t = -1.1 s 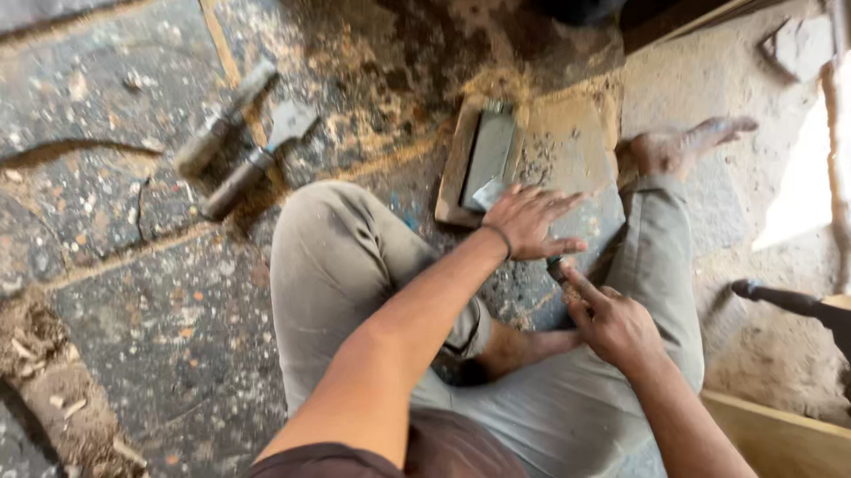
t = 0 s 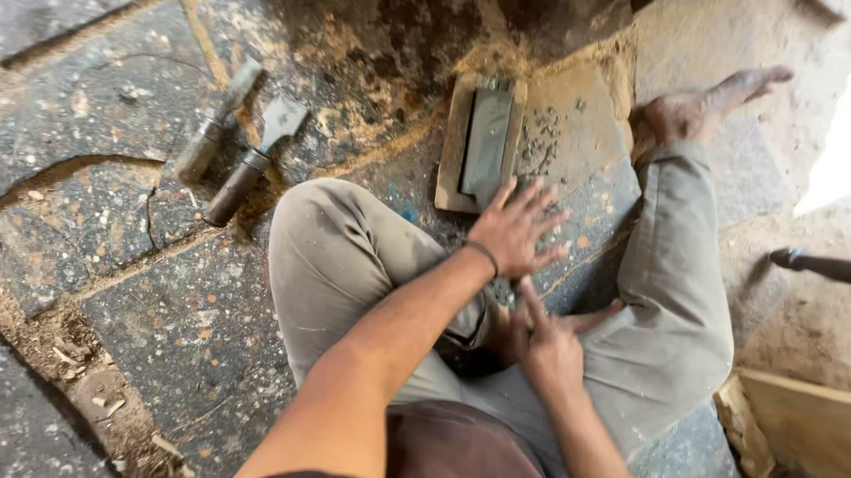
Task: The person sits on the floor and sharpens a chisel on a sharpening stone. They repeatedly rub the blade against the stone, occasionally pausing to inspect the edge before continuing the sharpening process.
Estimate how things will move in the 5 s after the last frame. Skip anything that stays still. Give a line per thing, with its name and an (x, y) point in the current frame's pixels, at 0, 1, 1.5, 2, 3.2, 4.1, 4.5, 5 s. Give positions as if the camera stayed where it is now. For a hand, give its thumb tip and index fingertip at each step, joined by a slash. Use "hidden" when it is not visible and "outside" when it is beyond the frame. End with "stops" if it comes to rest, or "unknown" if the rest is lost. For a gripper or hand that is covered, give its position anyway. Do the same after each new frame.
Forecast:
wide chisel with a pale and dark wooden handle: (516, 283) (512, 248) (516, 238) (525, 232) (522, 291) (547, 253) (568, 237) (568, 249)
left hand: (569, 240)/(569, 198) (559, 232)/(551, 192) (557, 221)/(554, 180) (562, 217)/(558, 172) (572, 255)/(565, 216) (583, 222)/(556, 196) (589, 223)/(564, 185) (593, 227)/(567, 199)
right hand: (520, 303)/(531, 270) (517, 289)/(524, 257) (520, 284)/(526, 254) (535, 280)/(537, 252) (532, 339)/(535, 299) (574, 303)/(572, 275) (603, 279)/(598, 257) (605, 287)/(599, 266)

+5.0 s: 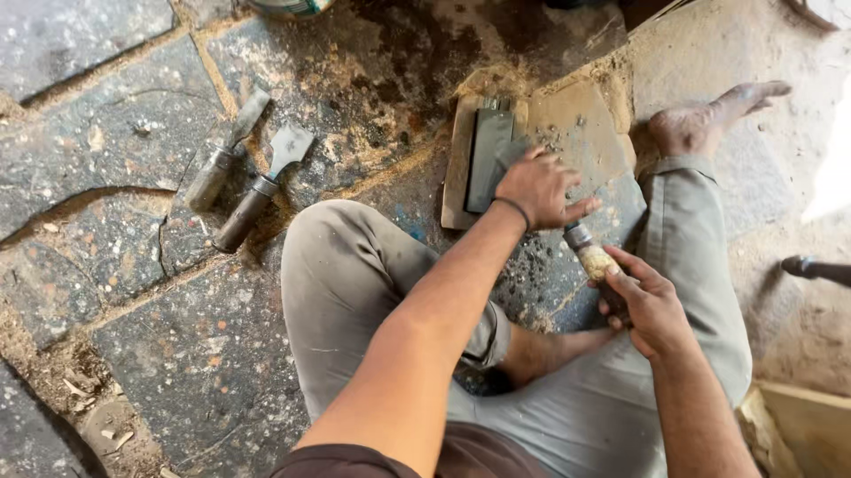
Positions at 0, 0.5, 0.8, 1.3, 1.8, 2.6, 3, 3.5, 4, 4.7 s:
wide chisel with a pale and dark wooden handle: (573, 231) (582, 233) (586, 215) (592, 200) (581, 204) (578, 257) (575, 255) (578, 261) (573, 273) (532, 243)
left hand: (597, 207)/(570, 182) (599, 197)/(566, 177) (596, 199)/(566, 171) (605, 195)/(579, 170) (601, 201)/(571, 168) (591, 221)/(564, 195) (590, 217)/(562, 194) (586, 224)/(558, 197) (585, 246)/(563, 215) (570, 217)/(556, 190)
right hand: (613, 267)/(605, 247) (636, 265)/(625, 249) (639, 263)/(630, 249) (645, 253)/(637, 241) (641, 255)/(634, 242) (635, 282)/(627, 269) (633, 280)/(624, 266) (636, 278)/(626, 268) (605, 327)/(609, 292) (537, 299)/(551, 269)

